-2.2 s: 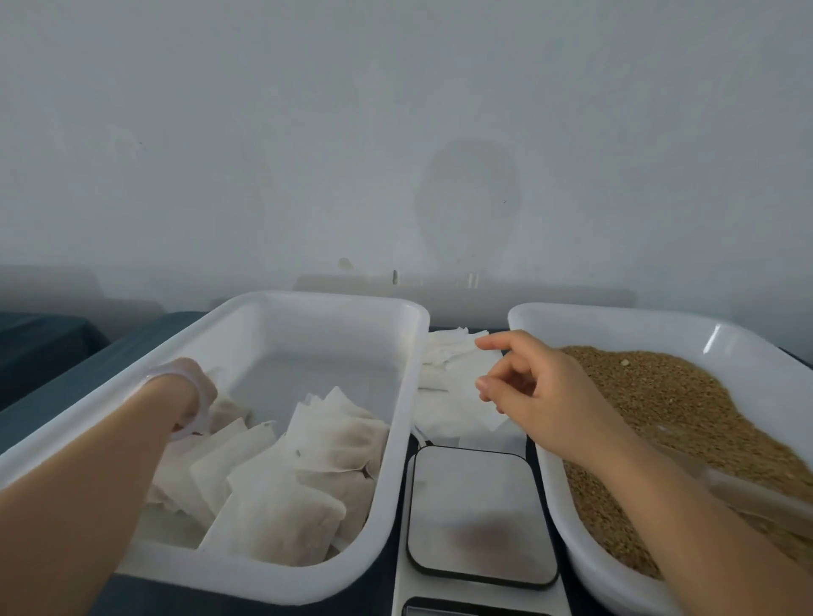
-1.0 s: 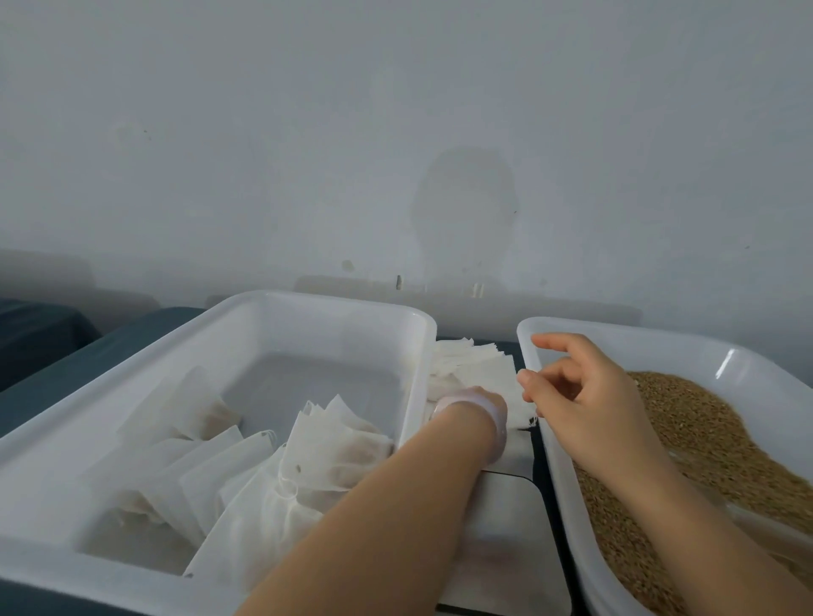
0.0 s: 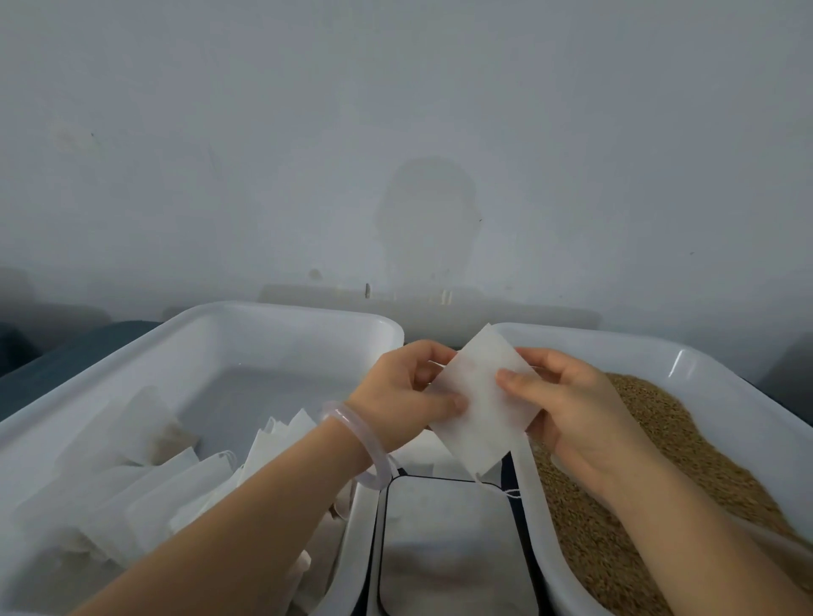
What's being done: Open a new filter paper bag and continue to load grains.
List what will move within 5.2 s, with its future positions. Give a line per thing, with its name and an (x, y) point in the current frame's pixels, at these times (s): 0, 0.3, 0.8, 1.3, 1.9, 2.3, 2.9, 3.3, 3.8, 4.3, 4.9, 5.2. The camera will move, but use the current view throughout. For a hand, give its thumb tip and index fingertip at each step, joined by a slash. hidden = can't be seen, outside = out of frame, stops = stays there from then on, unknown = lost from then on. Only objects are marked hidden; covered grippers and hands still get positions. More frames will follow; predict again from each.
white drawstring filter paper bag: (483, 400) (474, 394) (497, 377) (474, 392) (474, 405) (473, 440) (480, 435) (475, 454) (484, 484) (486, 456) (495, 449) (497, 452)
clear plastic scoop: (704, 509) (704, 509) (704, 509) (704, 509) (704, 509) (704, 509) (704, 509) (704, 509) (704, 509) (704, 509) (680, 490) (708, 544)
left hand: (457, 403)/(466, 370) (453, 379)/(448, 363) (472, 370)/(456, 348) (466, 372)/(446, 363) (487, 413)/(467, 404) (480, 457)/(480, 420) (488, 482)/(487, 404) (513, 504)/(511, 409) (503, 546)/(502, 476) (522, 487)/(499, 464) (534, 483)/(495, 428) (535, 471)/(507, 439)
right hand: (495, 377)/(495, 358) (504, 365)/(508, 354) (522, 378)/(506, 367) (475, 370)/(486, 350) (490, 358)/(481, 401) (485, 433)/(471, 448) (480, 451)/(474, 441) (481, 476)/(473, 463) (505, 499)/(508, 498) (620, 483)/(615, 439) (666, 505)/(658, 475) (669, 521)/(672, 507)

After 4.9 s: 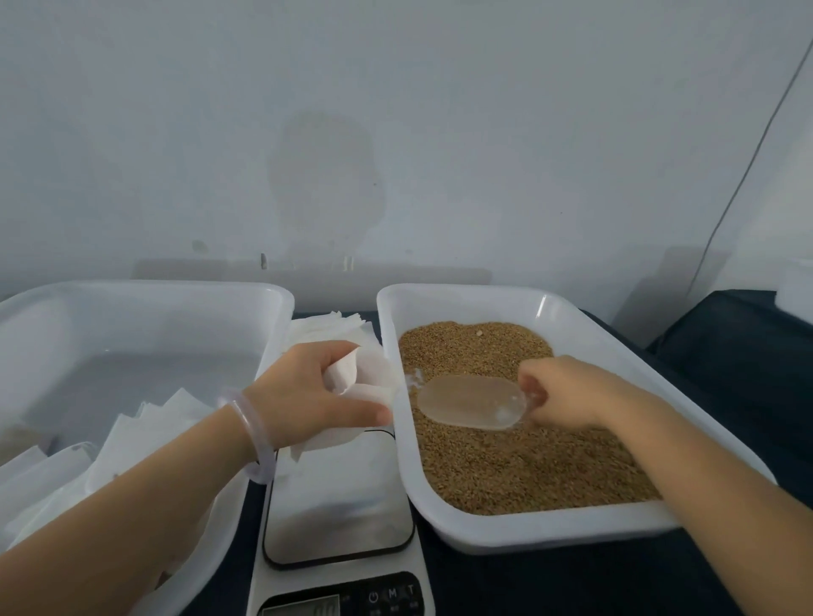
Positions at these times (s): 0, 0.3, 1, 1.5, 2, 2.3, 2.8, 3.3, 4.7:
white drawstring filter paper bag: (353, 394) (350, 395) (430, 363) (457, 367) (453, 378) (464, 382) (477, 380) (475, 383) (455, 382)
clear plastic scoop: (498, 403) (502, 437) (505, 444) (533, 404) (575, 338) (582, 344) (573, 348) (551, 328) (579, 342)
left hand: (393, 418)/(372, 378) (394, 408)/(376, 386) (475, 364)/(436, 346) (488, 376)/(452, 364) (460, 375)/(453, 396) (492, 387)/(464, 385) (544, 404)/(486, 367) (526, 404)/(472, 353) (491, 375)/(461, 345)
right hand: (522, 423)/(516, 400) (521, 434)/(521, 423) (524, 453)/(509, 425) (541, 411)/(535, 388) (607, 358)/(590, 317) (606, 347)/(586, 312) (586, 339)/(559, 312) (565, 308)/(530, 283) (608, 364)/(591, 329)

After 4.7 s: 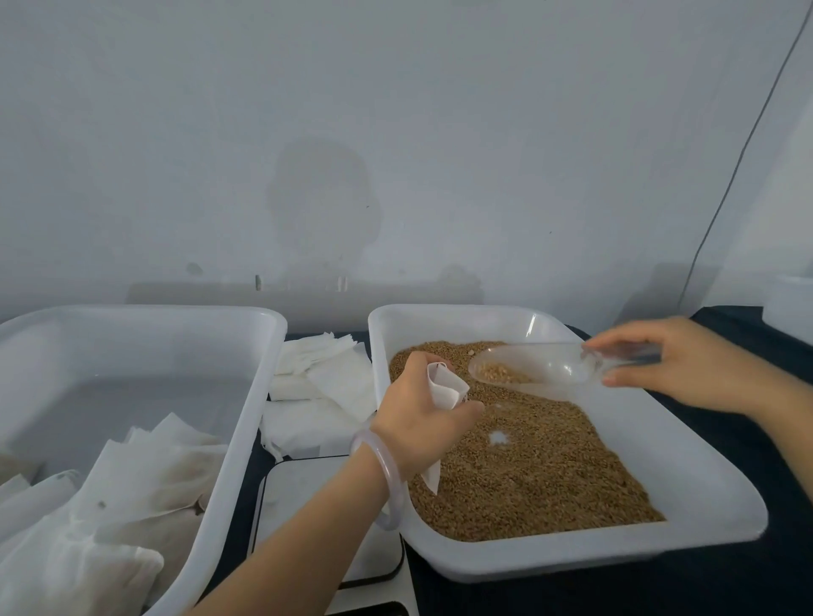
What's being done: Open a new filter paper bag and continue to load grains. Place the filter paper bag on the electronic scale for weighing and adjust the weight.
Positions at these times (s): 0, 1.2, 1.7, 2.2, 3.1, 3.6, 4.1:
white drawstring filter paper bag: (443, 404) (450, 417) (437, 414) (340, 414) (329, 460) (332, 469) (331, 470)
clear plastic scoop: (561, 365) (544, 346) (505, 467) (559, 501) stops
left hand: (479, 397)/(449, 367) (478, 405)/(457, 385) (454, 348)/(455, 367) (374, 350)/(385, 374) (325, 453)/(322, 450) (323, 450)/(332, 435) (331, 462)/(333, 427)
right hand: (593, 384)/(575, 351) (573, 359)/(554, 329) (526, 507)/(514, 468) (343, 432)/(333, 400) (324, 479)/(362, 464) (326, 470)/(358, 456) (312, 483)/(336, 440)

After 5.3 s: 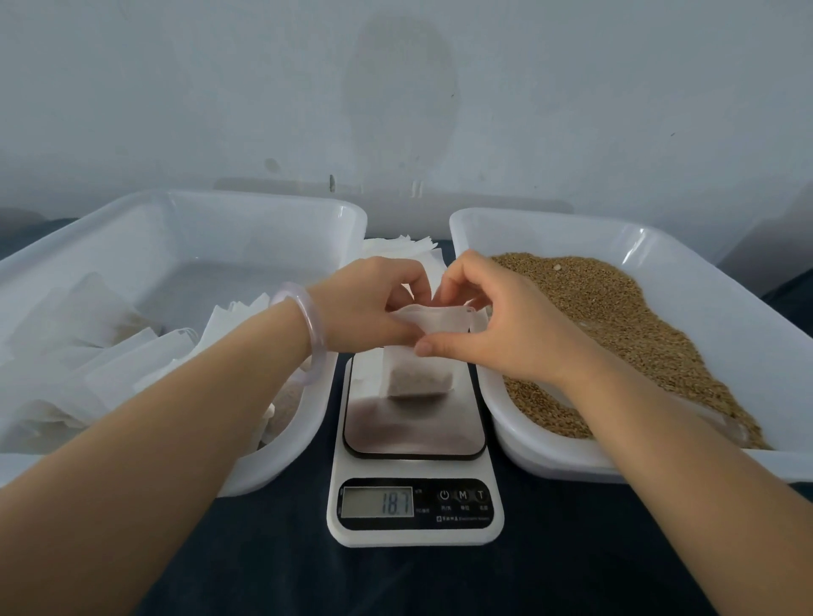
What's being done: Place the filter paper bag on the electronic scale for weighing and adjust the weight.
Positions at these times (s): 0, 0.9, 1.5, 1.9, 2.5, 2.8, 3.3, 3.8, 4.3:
white drawstring filter paper bag: (424, 353) (430, 277) (416, 264) (419, 268) (447, 284) (459, 283) (585, 286) (580, 298) (581, 298)
clear plastic scoop: (686, 409) (686, 409) (581, 327) (582, 357) (628, 270) (632, 255) (762, 214) (727, 238) (727, 238)
left hand: (428, 335)/(422, 315) (434, 325)/(441, 305) (430, 315)/(420, 294) (436, 318)/(427, 294) (437, 323)/(442, 293) (455, 319)/(453, 287) (578, 321)/(570, 287) (587, 330)/(570, 291) (591, 326)/(568, 288)
right hand: (409, 350)/(441, 310) (560, 298)/(561, 293) (604, 355)/(608, 334) (605, 358)/(600, 346) (666, 281)/(650, 257) (687, 257)/(648, 236) (812, 194)/(802, 163) (770, 224)/(767, 192) (779, 238)/(772, 197)

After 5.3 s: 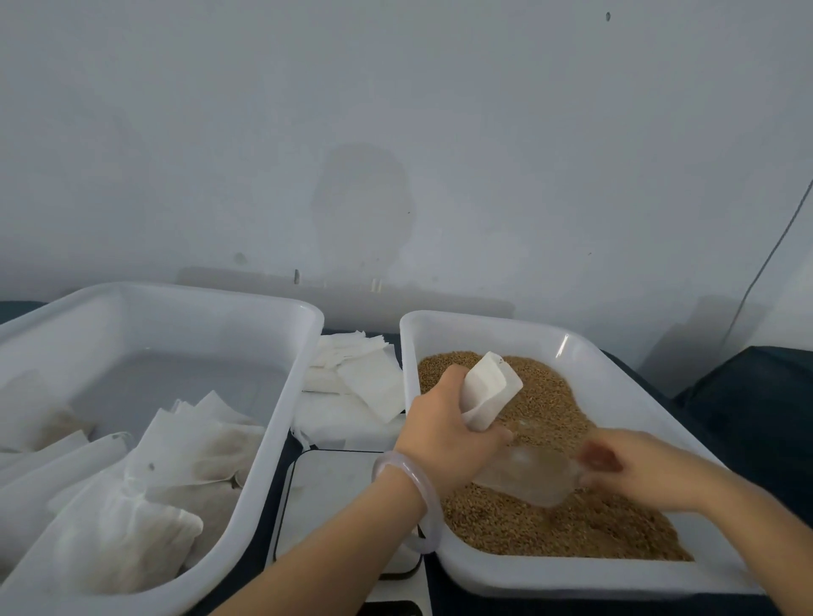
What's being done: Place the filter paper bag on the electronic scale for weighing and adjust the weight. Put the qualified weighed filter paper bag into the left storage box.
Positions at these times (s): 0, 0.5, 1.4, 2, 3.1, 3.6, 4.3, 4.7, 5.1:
white drawstring filter paper bag: (485, 391) (397, 382) (352, 454) (360, 466) (359, 464) (233, 328) (117, 396) (129, 393) (141, 390)
clear plastic scoop: (549, 475) (571, 508) stops
left hand: (507, 421)/(486, 389) (410, 440)/(411, 397) (354, 439)/(350, 433) (362, 456)/(363, 435) (348, 439)/(360, 418) (218, 323)/(209, 337) (77, 386)/(91, 390) (180, 399)/(142, 393) (132, 428)/(158, 411)
right hand: (570, 486)/(568, 468) (384, 438)/(379, 383) (357, 437)/(362, 441) (349, 459)/(361, 416) (376, 443)/(371, 440) (371, 404)/(372, 395) (373, 406)/(372, 409) stops

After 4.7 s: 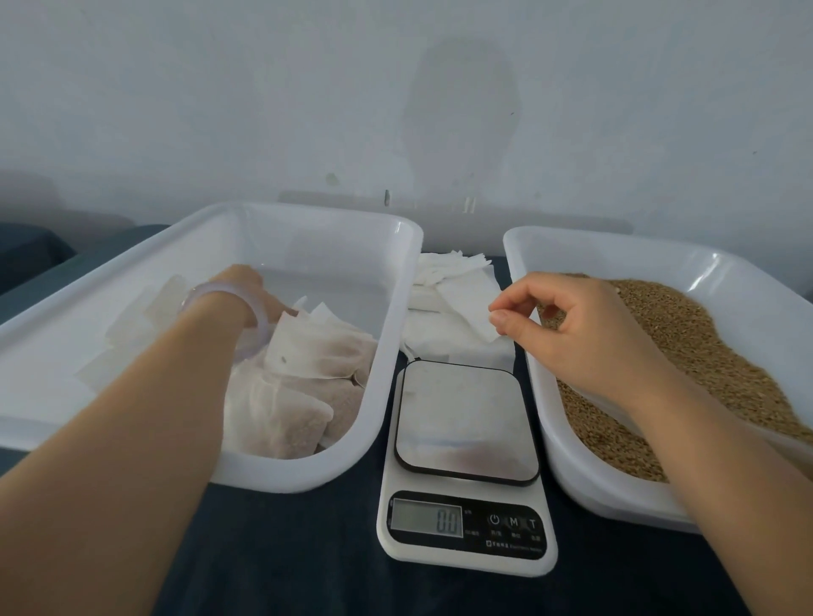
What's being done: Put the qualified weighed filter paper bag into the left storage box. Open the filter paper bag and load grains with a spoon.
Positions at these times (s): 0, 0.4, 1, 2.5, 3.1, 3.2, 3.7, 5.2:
white drawstring filter paper bag: (255, 299) (265, 296) (279, 293) hidden hidden hidden hidden hidden
white drawstring filter paper bag: (471, 300) (471, 300) (471, 300) (471, 300) (445, 289) (444, 290) (510, 258) (497, 286)
left hand: (297, 307)/(265, 301) (261, 330)/(280, 316) (256, 287)/(261, 300) (414, 279)/(400, 286) (416, 280)/(400, 286) (419, 283)/(403, 287) (432, 250)/(428, 258) (514, 304)/(501, 270)
right hand: (493, 315)/(491, 319) (492, 317)/(491, 321) (493, 319)/(492, 323) (473, 312)/(472, 304) (472, 306)/(461, 304) (472, 301)/(459, 296) (523, 262)/(543, 235) (509, 289)/(515, 271)

